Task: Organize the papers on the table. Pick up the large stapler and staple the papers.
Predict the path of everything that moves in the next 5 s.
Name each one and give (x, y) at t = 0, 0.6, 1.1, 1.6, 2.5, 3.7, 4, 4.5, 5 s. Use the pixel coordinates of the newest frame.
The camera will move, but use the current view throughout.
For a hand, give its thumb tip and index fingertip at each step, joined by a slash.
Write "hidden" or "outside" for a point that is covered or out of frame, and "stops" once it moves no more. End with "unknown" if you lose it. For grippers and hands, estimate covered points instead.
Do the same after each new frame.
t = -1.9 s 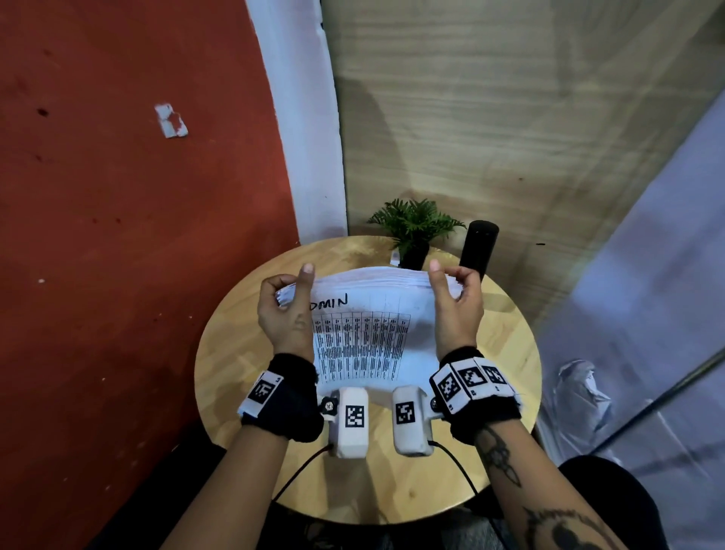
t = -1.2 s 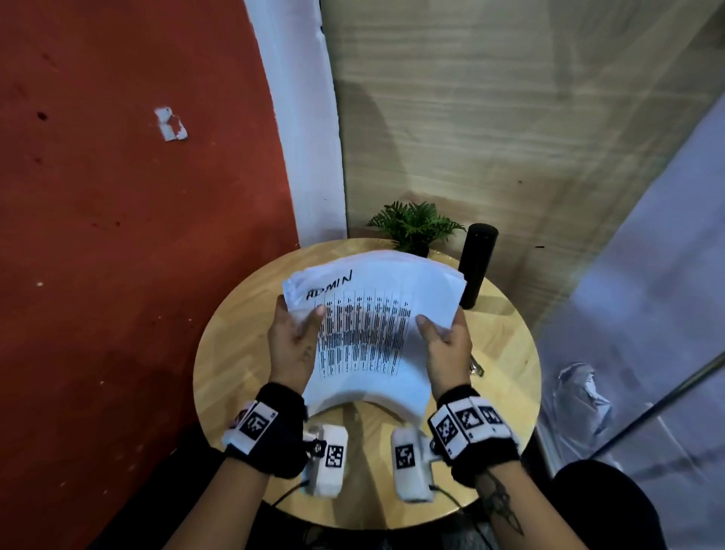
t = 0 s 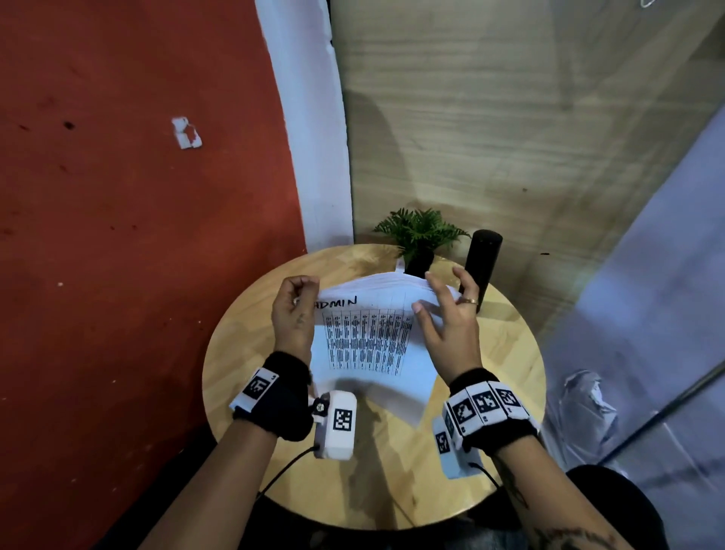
stack of printed ADMIN papers: (372, 340) (380, 346) (374, 343) (373, 343) (358, 412) (372, 396) (372, 393) stops
silver metal stapler: (474, 363) (474, 363) (474, 363) (474, 363) (474, 363) (423, 392) stops
left hand: (312, 280)/(310, 285) (340, 339)/(327, 345) (329, 352)/(319, 338) (326, 343)/(315, 326) (317, 386)/(306, 386) (331, 369)/(319, 363) (332, 366)/(322, 358) (346, 367)/(328, 382) (353, 376)/(340, 382)
right hand: (418, 302)/(423, 276) (432, 362)/(443, 334) (429, 373)/(437, 350) (429, 371)/(436, 350) (420, 415)/(418, 418) (416, 409)/(435, 401) stops

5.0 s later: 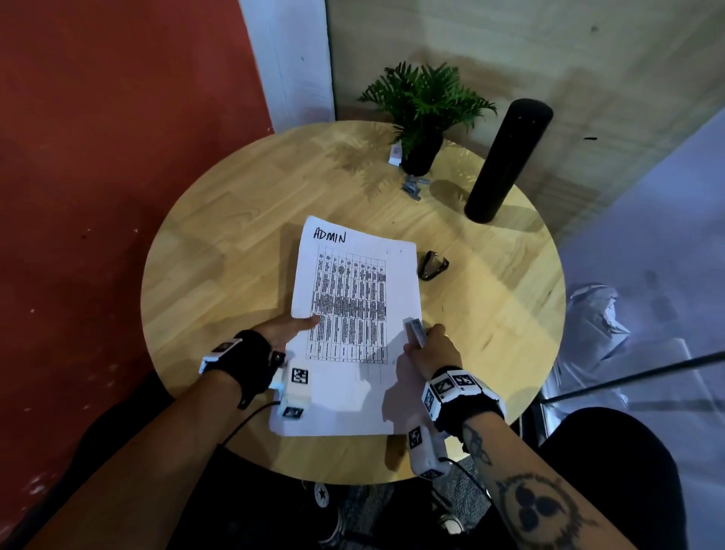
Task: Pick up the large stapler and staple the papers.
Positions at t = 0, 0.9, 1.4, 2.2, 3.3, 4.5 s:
stack of printed ADMIN papers: (352, 321) (370, 308) (373, 319) (359, 357) (395, 329) (335, 313)
silver metal stapler: (417, 333) (490, 330) (494, 326) (263, 278) (194, 290) (458, 307)
left hand: (331, 309)/(316, 310) (278, 268)/(274, 245) (234, 263)/(216, 227) (240, 275)/(234, 273) (232, 300)/(245, 290) (218, 223)/(227, 219)
right hand: (409, 343)/(429, 334) (456, 318)/(468, 316) (459, 315)/(468, 315) (305, 283)/(286, 248) (167, 259)/(248, 242) (456, 253)/(435, 252)

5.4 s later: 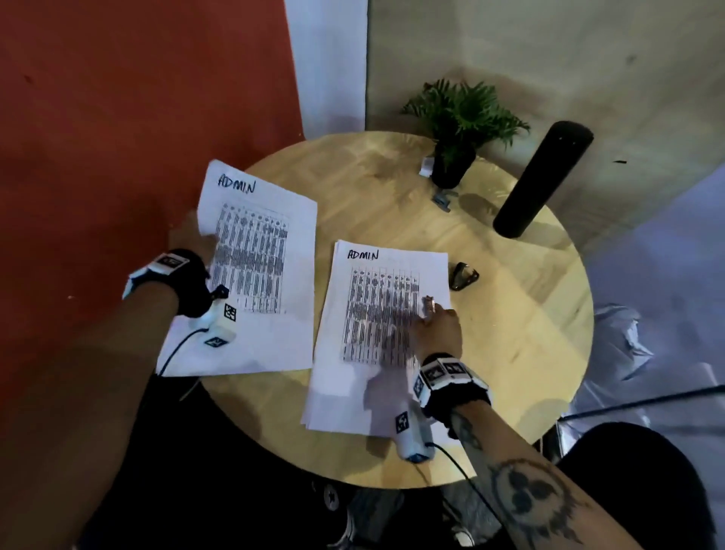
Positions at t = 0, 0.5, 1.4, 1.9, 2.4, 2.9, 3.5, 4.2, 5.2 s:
stack of printed ADMIN papers: (249, 276) (229, 283) stops
stack of printed ADMIN papers: (379, 335) (379, 335) (383, 328) (434, 246) (416, 323) (432, 325) (426, 337) (415, 343) (453, 321)
silver metal stapler: (428, 308) (457, 332) (452, 346) (519, 312) (536, 315) (554, 355) (568, 316) (630, 300) (387, 241)
left hand: (213, 234)/(199, 219) (333, 287)/(316, 289) (359, 326)/(341, 314) (380, 288)/(379, 284) (362, 259)/(351, 295) (382, 295)/(383, 289) (335, 217)/(333, 231) (307, 276)/(305, 268) (307, 294)/(310, 275)
right hand: (420, 316)/(424, 308) (447, 338)/(451, 342) (445, 350)/(442, 353) (493, 292)/(502, 299) (503, 298)/(528, 318) (514, 327)/(538, 343) (546, 300)/(566, 264) (596, 268)/(649, 228) (363, 226)/(339, 213)

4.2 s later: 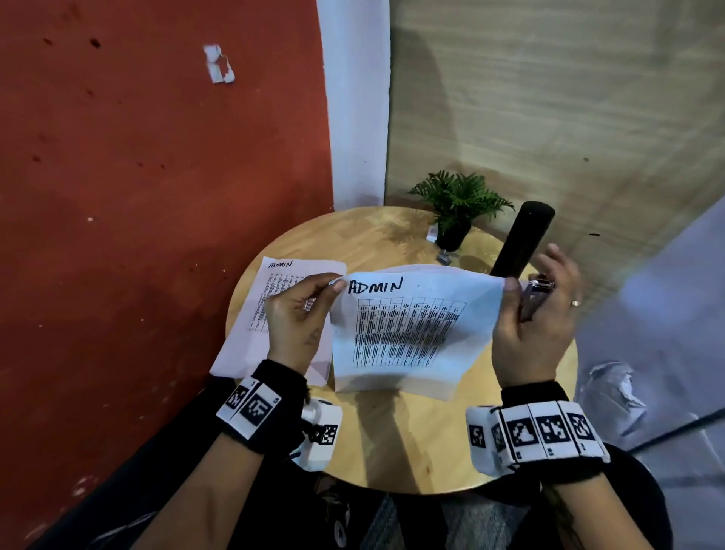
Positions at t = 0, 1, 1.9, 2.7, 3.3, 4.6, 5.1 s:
stack of printed ADMIN papers: (408, 331) (430, 312) (412, 298) (388, 319) (343, 312) (290, 317) (335, 325)
silver metal stapler: (534, 295) (386, 245) (371, 249) (469, 338) (412, 355) (338, 334) (391, 335)
left hand: (341, 281)/(340, 274) (342, 284)/(343, 278) (344, 290)/(352, 264) (345, 322)/(339, 307) (298, 288)/(298, 286) (253, 303)/(228, 315) (303, 338)/(280, 340)
right hand: (513, 276)/(537, 252) (374, 227)/(363, 238) (344, 222)/(354, 231) (444, 329)/(447, 320) (391, 353)/(407, 354) (329, 335)/(337, 341) (379, 338)/(381, 339)

